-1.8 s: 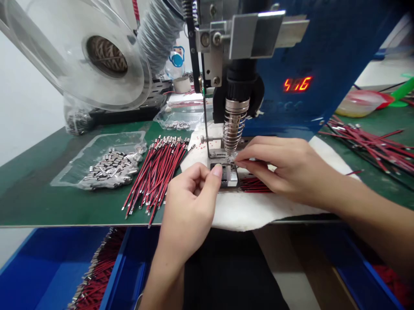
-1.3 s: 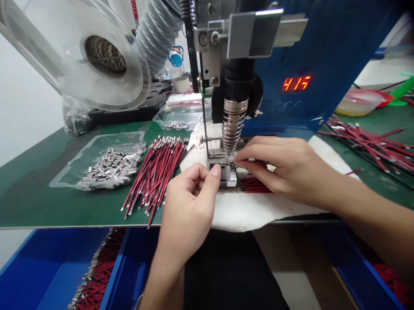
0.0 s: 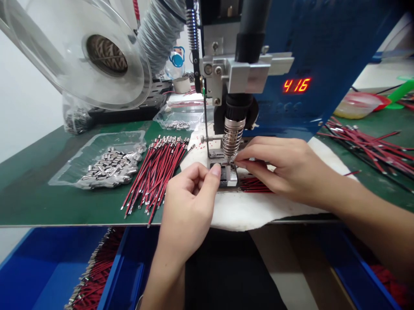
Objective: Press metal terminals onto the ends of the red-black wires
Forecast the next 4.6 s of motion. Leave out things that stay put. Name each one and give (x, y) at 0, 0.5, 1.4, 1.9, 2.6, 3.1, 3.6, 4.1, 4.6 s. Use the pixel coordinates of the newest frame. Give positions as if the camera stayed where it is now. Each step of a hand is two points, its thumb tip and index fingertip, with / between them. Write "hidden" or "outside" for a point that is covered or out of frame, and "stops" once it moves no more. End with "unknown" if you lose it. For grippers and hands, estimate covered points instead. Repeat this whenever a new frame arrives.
right hand: (242, 161)/(233, 167) (241, 161)/(234, 167) (241, 162)/(235, 168) (241, 162)/(234, 169) (244, 162)/(238, 171) (245, 163)/(238, 172) (246, 162)/(242, 172) stops

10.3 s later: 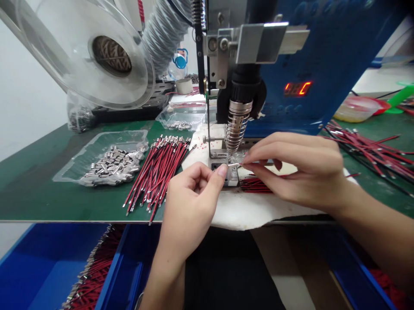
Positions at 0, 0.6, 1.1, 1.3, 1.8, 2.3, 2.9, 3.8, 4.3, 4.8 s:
red-black wire: (261, 162) (261, 162) (261, 162) (262, 163) (262, 166) (263, 165) (262, 165) (262, 167) (262, 168) (243, 166)
left hand: (226, 169)/(215, 193) (225, 167)/(215, 192) (225, 167)/(215, 192) (225, 168)/(214, 193) (226, 168)/(216, 192) (227, 168)/(217, 193) (227, 168)/(217, 194) (226, 167)/(215, 191) (226, 168)/(216, 192) (208, 168)/(217, 187)
right hand: (249, 159)/(246, 168) (249, 159)/(246, 169) (249, 161)/(246, 170) (250, 161)/(245, 171) (250, 162)/(247, 170) (251, 162)/(247, 173) (250, 163)/(246, 173) (249, 164)/(246, 173) (251, 163)/(245, 175) (255, 165)/(249, 177)

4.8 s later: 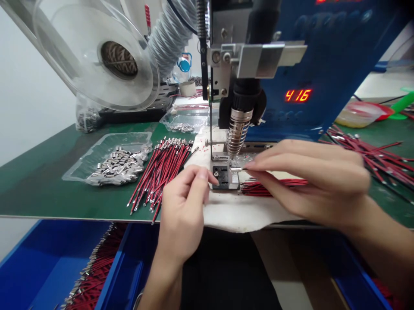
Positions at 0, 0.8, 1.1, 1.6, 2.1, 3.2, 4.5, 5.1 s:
red-black wire: (243, 170) (157, 222) (161, 191) stops
left hand: (209, 171)/(218, 190) (176, 167)/(171, 201) (166, 154)/(154, 173) (171, 155)/(160, 170) (134, 147)/(128, 160) (128, 150)/(127, 154) (128, 149)/(125, 150) (211, 161)/(198, 166)
right hand: (255, 170)/(248, 181) (228, 223)/(245, 244) (218, 236)/(241, 256) (217, 235)/(260, 255) (222, 230)/(274, 246) (236, 229)/(278, 242) (234, 230)/(279, 245) (234, 232)/(278, 243)

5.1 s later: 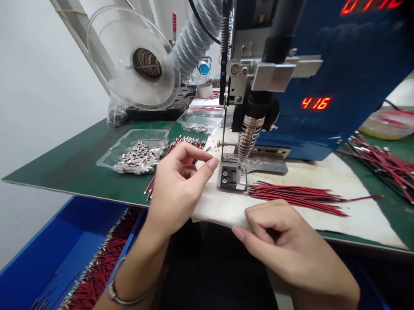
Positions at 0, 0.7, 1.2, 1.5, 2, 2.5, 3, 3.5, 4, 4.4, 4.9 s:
small metal terminal: (217, 160) (235, 163) stops
left hand: (222, 160)/(210, 164) (238, 163)/(230, 167) stops
right hand: (237, 228)/(279, 244) (253, 213)/(266, 230) (275, 180)/(267, 187) (273, 179)/(267, 184) (271, 181)/(264, 185) (272, 179)/(267, 185) (271, 180)/(265, 184) (270, 179)/(267, 184) (269, 178)/(263, 182) (268, 176)/(264, 181) (269, 173)/(260, 174)

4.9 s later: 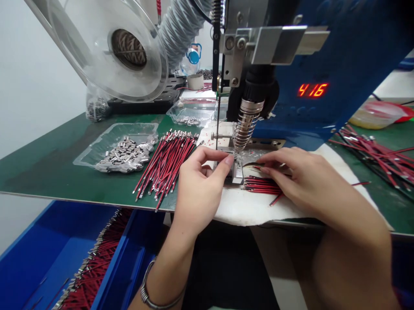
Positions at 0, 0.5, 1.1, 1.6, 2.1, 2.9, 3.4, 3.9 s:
red-black wire: (281, 194) (286, 192) (293, 189) (295, 187) (306, 183) (288, 173) (279, 159) (273, 157)
right hand: (265, 165)/(256, 166) (275, 163)/(262, 164) (309, 168)/(302, 173) (301, 195)/(289, 187) (292, 184)/(287, 185) (273, 175)/(265, 179) (277, 161)/(264, 167) (257, 158)/(253, 168)

